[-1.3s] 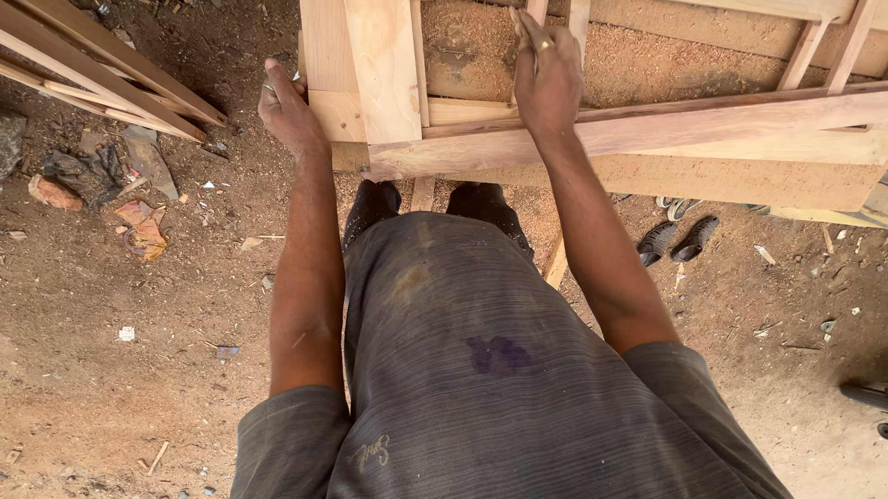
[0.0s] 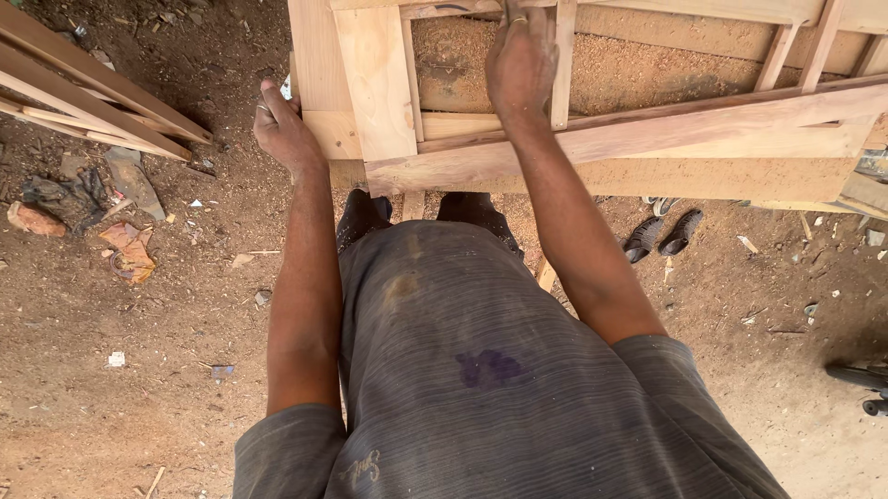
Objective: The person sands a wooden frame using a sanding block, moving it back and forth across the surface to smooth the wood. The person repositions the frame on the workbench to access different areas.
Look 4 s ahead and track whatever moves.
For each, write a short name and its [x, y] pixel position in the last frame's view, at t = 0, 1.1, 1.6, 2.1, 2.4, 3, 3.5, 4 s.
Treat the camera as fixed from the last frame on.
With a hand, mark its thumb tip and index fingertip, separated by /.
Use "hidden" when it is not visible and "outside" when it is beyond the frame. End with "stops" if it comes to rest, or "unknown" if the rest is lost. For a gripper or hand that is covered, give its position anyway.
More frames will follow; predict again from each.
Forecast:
dark sanding block: [511, 11] [438, 23] [432, 24] [444, 32] [465, 90] [335, 118] [357, 82] [350, 142]
left hand: [262, 84]/[290, 116] [265, 92]/[281, 107] [260, 88]/[276, 105] [259, 89]/[274, 101] [228, 122]/[249, 128] [388, 357]/[393, 352] [351, 304]/[361, 304] [394, 316]/[398, 319]
right hand: [504, 21]/[511, 22] [443, 45]/[446, 21] [439, 53]/[436, 13] [446, 43]/[444, 38] [466, 96]/[458, 74] [345, 127]/[327, 129] [352, 96]/[337, 85] [351, 154]/[341, 146]

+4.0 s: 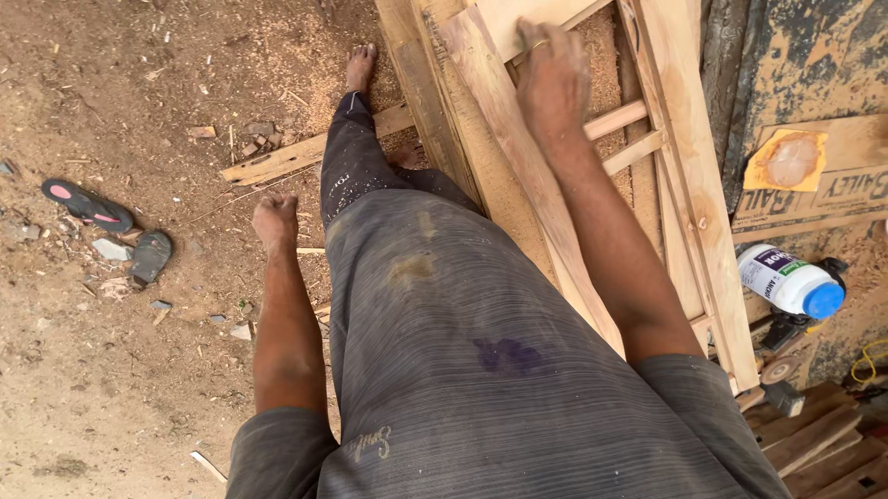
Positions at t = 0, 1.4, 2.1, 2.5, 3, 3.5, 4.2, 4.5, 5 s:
dark sanding block: [536, 37] [487, 46] [491, 78] [538, 44] [533, 66] [521, 87] [534, 112] [536, 90] [509, 111]
left hand: [292, 196]/[290, 202] [238, 152]/[237, 154] [227, 91]/[222, 88] [231, 92]/[227, 91] [235, 100]/[231, 101] [233, 95]/[227, 93] [226, 102]/[222, 100] [223, 89]/[220, 89] [233, 94]/[228, 92]
right hand: [528, 45]/[522, 31] [500, 73]/[510, 27] [478, 105]/[497, 65] [535, 57]/[532, 33] [534, 85]/[525, 65] [530, 85]/[520, 67] [544, 121]/[538, 114] [531, 111]/[549, 82] [504, 128]/[522, 101]

